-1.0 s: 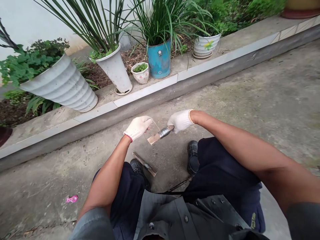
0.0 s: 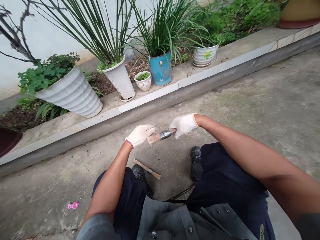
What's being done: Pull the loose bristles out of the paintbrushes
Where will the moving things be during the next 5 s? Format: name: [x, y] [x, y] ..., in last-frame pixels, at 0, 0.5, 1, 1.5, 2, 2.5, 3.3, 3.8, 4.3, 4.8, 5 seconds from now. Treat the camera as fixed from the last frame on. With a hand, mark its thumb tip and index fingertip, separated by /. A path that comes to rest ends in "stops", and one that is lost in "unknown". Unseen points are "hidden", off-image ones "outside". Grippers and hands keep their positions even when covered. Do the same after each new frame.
wooden stick with thick wire coil: [169, 133] [166, 108] [167, 132] [161, 109] [170, 128] [162, 120] [168, 134] [167, 105] [172, 132] [163, 113] [168, 114]
thin metal wire: [157, 132] [158, 120] [157, 132] [156, 121] [162, 133] [156, 126] [156, 130] [160, 120] [160, 132] [156, 122] [160, 125]
left hand: [156, 130]/[155, 135] [160, 132]/[161, 136] [155, 130]/[154, 136] [160, 130]/[160, 137] [158, 133]/[159, 139] [157, 129]/[157, 135] [151, 127]/[152, 132] [162, 132]/[161, 139] [155, 130]/[156, 135] [158, 130]/[158, 135] [162, 135]/[161, 141]
right hand: [177, 137]/[178, 135] [169, 114]/[171, 113] [177, 133]/[175, 133] [162, 118]/[164, 118] [178, 132]/[175, 129] [166, 129]/[168, 126] [177, 136]/[177, 135] [169, 112]/[172, 111] [182, 132]/[179, 132] [167, 120]/[169, 118] [175, 119]/[174, 116]

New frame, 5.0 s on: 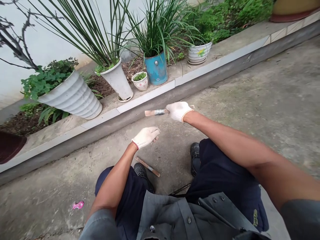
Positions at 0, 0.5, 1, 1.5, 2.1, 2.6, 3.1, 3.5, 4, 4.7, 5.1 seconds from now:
wooden stick with thick wire coil: [165, 111] [168, 133] [166, 106] [167, 132] [166, 109] [166, 137] [162, 111] [169, 125] [160, 120] [166, 138] [158, 115]
thin metal wire: [158, 123] [158, 131] [161, 121] [156, 129] [160, 123] [158, 134] [158, 123] [161, 130] [156, 125] [159, 135] [155, 123]
left hand: [159, 132]/[159, 137] [156, 129]/[156, 135] [161, 132]/[161, 137] [152, 127]/[153, 132] [162, 134]/[160, 140] [155, 130]/[155, 136] [161, 132]/[160, 139] [159, 133]/[158, 139] [158, 129]/[158, 134] [155, 132]/[155, 137] [157, 128]/[157, 134]
right hand: [172, 116]/[170, 114] [176, 134]/[177, 133] [171, 112]/[172, 109] [178, 132]/[175, 133] [173, 113]/[172, 111] [176, 136]/[174, 136] [165, 118]/[167, 116] [173, 128]/[171, 127] [165, 127]/[168, 125] [177, 137]/[175, 137] [164, 124]/[165, 122]

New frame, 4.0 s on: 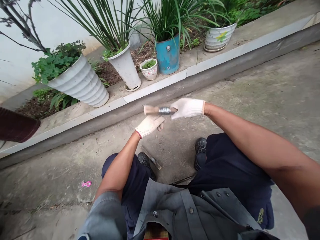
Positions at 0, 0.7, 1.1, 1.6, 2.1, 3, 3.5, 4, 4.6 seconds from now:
wooden stick with thick wire coil: [167, 111] [172, 130] [166, 105] [176, 119] [168, 110] [170, 128] [171, 103] [172, 127] [173, 104]
thin metal wire: [163, 116] [165, 126] [162, 113] [167, 123] [163, 115] [163, 125] [166, 115] [164, 126] [166, 116]
right hand: [173, 118]/[176, 116] [183, 130]/[182, 130] [171, 115]/[173, 113] [182, 119]/[181, 118] [173, 118]/[176, 116] [179, 129]/[179, 128] [177, 109]/[177, 106] [182, 128]/[180, 128] [180, 110]/[178, 107]

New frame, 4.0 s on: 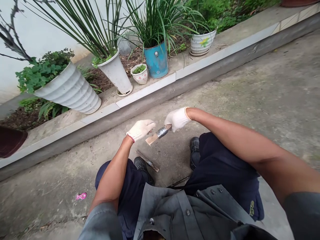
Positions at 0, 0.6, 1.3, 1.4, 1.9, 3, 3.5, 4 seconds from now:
wooden stick with thick wire coil: [165, 130] [165, 107] [157, 114] [157, 105] [167, 117] [170, 126] [159, 117] [170, 114]
thin metal wire: [157, 129] [159, 120] [155, 120] [156, 116] [158, 122] [162, 130] [156, 123] [161, 124]
left hand: [155, 124]/[154, 130] [160, 128]/[159, 134] [159, 124]/[157, 131] [160, 125]/[158, 133] [156, 124]/[155, 132] [159, 129]/[158, 135] [159, 125]/[158, 131] [161, 128]/[160, 134]
right hand: [174, 130]/[173, 130] [171, 113]/[170, 110] [162, 120]/[165, 117] [161, 114]/[164, 112] [172, 117]/[171, 117] [172, 127]/[172, 126] [166, 121]/[167, 119] [171, 119]/[170, 117]

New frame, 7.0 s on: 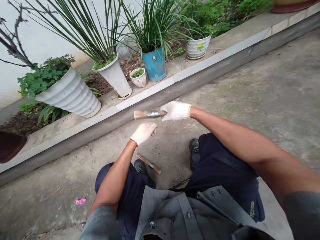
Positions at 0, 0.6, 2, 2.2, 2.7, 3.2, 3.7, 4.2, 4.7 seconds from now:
wooden stick with thick wire coil: [157, 114] [167, 126] [166, 138] [163, 129] [166, 120] [162, 135] [161, 112] [164, 137] [157, 106]
wooden stick with thin wire coil: [149, 163] [149, 163] [150, 159] [150, 160] [151, 172] stops
thin metal wire: [154, 121] [160, 131] [161, 135] [157, 132] [159, 127] [157, 133] [157, 122] [159, 133] [156, 118]
left hand: [157, 126]/[157, 132] [157, 129]/[156, 136] [159, 133]/[156, 139] [161, 130]/[160, 137] [160, 132]/[160, 138] [156, 128]/[154, 135] [160, 130]/[159, 135] [157, 130]/[156, 136] [158, 128]/[158, 135]
right hand: [163, 121]/[165, 118] [171, 126]/[170, 126] [176, 134]/[175, 134] [171, 131]/[171, 128] [170, 122]/[169, 121] [171, 133]/[170, 133] [169, 115]/[168, 113] [174, 133]/[171, 133] [161, 115]/[162, 114]

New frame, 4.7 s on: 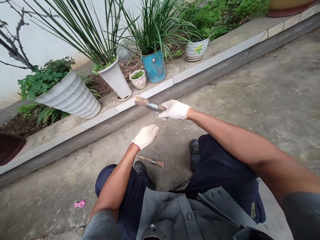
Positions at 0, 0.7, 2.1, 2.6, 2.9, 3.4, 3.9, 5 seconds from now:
wooden stick with thick wire coil: [157, 107] [164, 142] [161, 123] [168, 133] [164, 152] [162, 119] [169, 147] [171, 143]
thin metal wire: [156, 119] [158, 139] [159, 131] [163, 139] [161, 145] [164, 131] [164, 145] [166, 144]
left hand: [158, 129]/[158, 136] [157, 134]/[155, 143] [162, 137]/[165, 141] [165, 143]/[164, 149] [159, 141]/[158, 147] [166, 143]/[165, 151] [161, 141]/[162, 147] [164, 143]/[163, 149]
right hand: [161, 116]/[162, 115] [173, 141]/[172, 140] [165, 131]/[168, 129] [173, 131]/[172, 132] [175, 147]/[173, 148] [169, 124]/[170, 122] [177, 144]/[175, 143] [179, 141]/[176, 139]

